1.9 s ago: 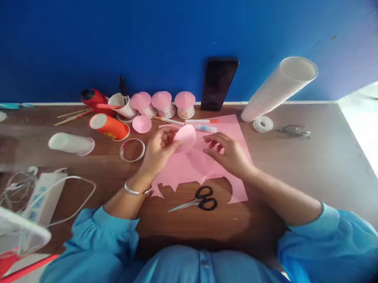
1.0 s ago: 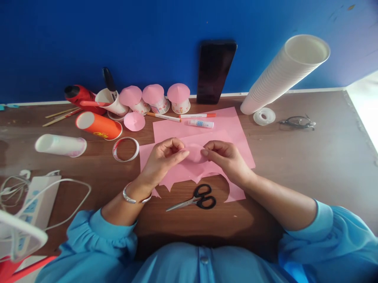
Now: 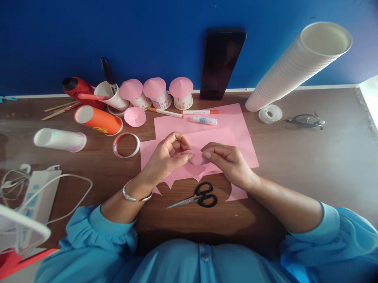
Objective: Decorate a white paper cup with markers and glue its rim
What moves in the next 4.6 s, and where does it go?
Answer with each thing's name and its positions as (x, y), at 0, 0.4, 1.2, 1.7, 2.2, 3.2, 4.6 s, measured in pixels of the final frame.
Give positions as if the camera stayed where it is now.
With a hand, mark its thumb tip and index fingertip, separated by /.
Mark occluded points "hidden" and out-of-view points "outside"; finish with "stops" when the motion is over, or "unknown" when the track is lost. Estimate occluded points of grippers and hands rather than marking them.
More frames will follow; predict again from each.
pink paper cone: (197, 156) (199, 158) (198, 153) (199, 153) (191, 148) (196, 153) (197, 154)
left hand: (196, 155)/(186, 147) (201, 159)/(193, 150) (200, 158)/(191, 154) (199, 155)/(188, 155) (186, 136)/(187, 143) (201, 157)/(199, 151) (188, 146)/(187, 157)
right hand: (200, 152)/(206, 165) (200, 151)/(208, 165) (206, 151)/(208, 161) (207, 150)/(210, 159) (203, 146)/(201, 159) stops

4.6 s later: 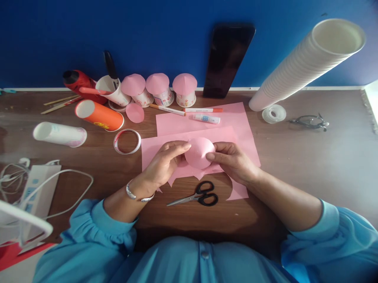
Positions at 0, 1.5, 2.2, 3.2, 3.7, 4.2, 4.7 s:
left hand: (192, 144)/(190, 155) (194, 146)/(191, 153) (203, 156)/(202, 155) (200, 152)/(194, 154) (199, 152)/(194, 156) (199, 150)/(193, 154) (201, 150)/(185, 158)
right hand: (205, 155)/(204, 158) (212, 149)/(210, 152) (205, 156)/(203, 158) (206, 154)/(204, 156) (207, 152)/(205, 156) (205, 153)/(203, 157) (208, 148)/(211, 150)

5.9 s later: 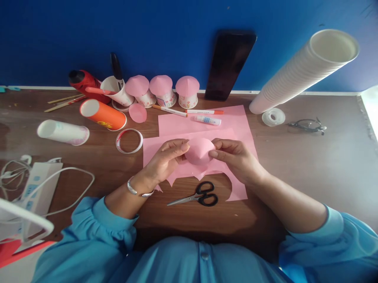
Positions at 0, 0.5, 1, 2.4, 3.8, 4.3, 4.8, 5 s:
pink paper cone: (200, 150) (200, 149) (192, 138) (160, 123) stops
white paper cup: (333, 49) (333, 49) (333, 49) (333, 49) hidden hidden outside outside
left hand: (192, 145)/(192, 152) (189, 139)/(188, 151) (184, 132)/(182, 138) (174, 142)/(185, 129) (320, 56)/(314, 75) (308, 68)/(307, 83) (348, 25)/(331, 54) outside/(285, 6)
right hand: (208, 152)/(210, 156) (209, 148)/(211, 153) (207, 146)/(206, 139) (204, 153)/(203, 153) unknown

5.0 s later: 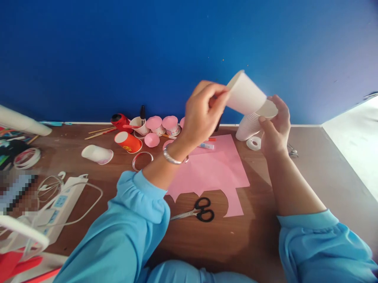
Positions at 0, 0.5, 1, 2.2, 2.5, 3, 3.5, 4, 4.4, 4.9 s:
white paper cup: (245, 94) (187, 152) (196, 165) (175, 159) (171, 156) (171, 157) (167, 154) (175, 155) (166, 152) (184, 158)
left hand: (228, 91)/(229, 97) (176, 153)/(174, 158) (181, 162)/(181, 164) (169, 157)/(174, 156) (166, 154)/(173, 150) (167, 154)/(173, 147) (161, 153)/(170, 149) (175, 160)/(175, 148) (170, 154)/(164, 146) (189, 166)/(181, 151)
right hand: (257, 121)/(271, 98) (255, 121)/(284, 96) (201, 176)/(201, 152) (213, 164)/(211, 164) (215, 166)/(212, 166) (204, 184)/(201, 184) (213, 172)/(210, 172) (214, 150)/(210, 142) (213, 142)/(209, 141) (212, 137)/(210, 139)

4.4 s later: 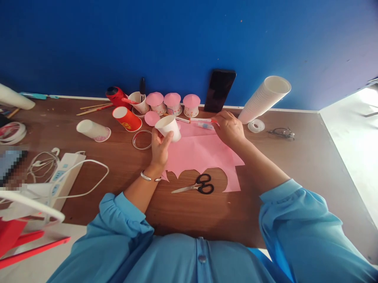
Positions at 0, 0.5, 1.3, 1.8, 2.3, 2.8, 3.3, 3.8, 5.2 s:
white paper cup: (169, 128) (187, 136) (186, 139) stops
white marker with red end: (201, 120) (203, 118) (210, 128) (193, 195) (194, 193) (238, 135) (240, 127) (198, 149) (206, 153)
red marker cap: hidden hidden (207, 115) hidden hidden hidden hidden (220, 148) (269, 120)
black-handled scissors: (196, 186) (196, 186) (196, 186) (196, 186) (197, 186) (237, 142) (243, 130) (238, 131) (238, 131)
left hand: (173, 131)/(166, 124) (192, 144)/(183, 130) (183, 146)/(169, 126) (174, 138)/(165, 127) (173, 137)/(172, 132) (175, 136)/(173, 132) (180, 146)/(177, 136) (194, 155)/(194, 152) (196, 158)/(191, 172)
right hand: (215, 123)/(211, 122) (213, 118)/(211, 121) (212, 138)/(213, 140) (207, 185)/(199, 183) (211, 186)/(204, 182) (241, 148)/(242, 141) (237, 139)/(237, 138) (217, 149)/(212, 147) (266, 109)/(264, 124)

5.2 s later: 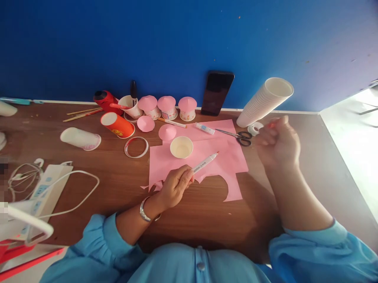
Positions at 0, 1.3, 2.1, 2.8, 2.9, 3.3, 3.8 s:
white marker with red end: (204, 164) (208, 166) (223, 155) (232, 150) (233, 148) (230, 151) (230, 151)
red marker cap: (272, 125) (215, 147) stops
left hand: (194, 168)/(189, 183) (204, 179)/(200, 189) (188, 153)/(179, 141) (185, 145)/(192, 142) (186, 145)/(193, 143) (193, 150)/(196, 150) (188, 146)/(194, 140)
right hand: (269, 114)/(266, 130) (212, 169)/(203, 168) (216, 155)/(211, 153) (223, 146)/(218, 146) (224, 144)/(220, 142) (222, 149)/(216, 147) (220, 149)/(217, 144)

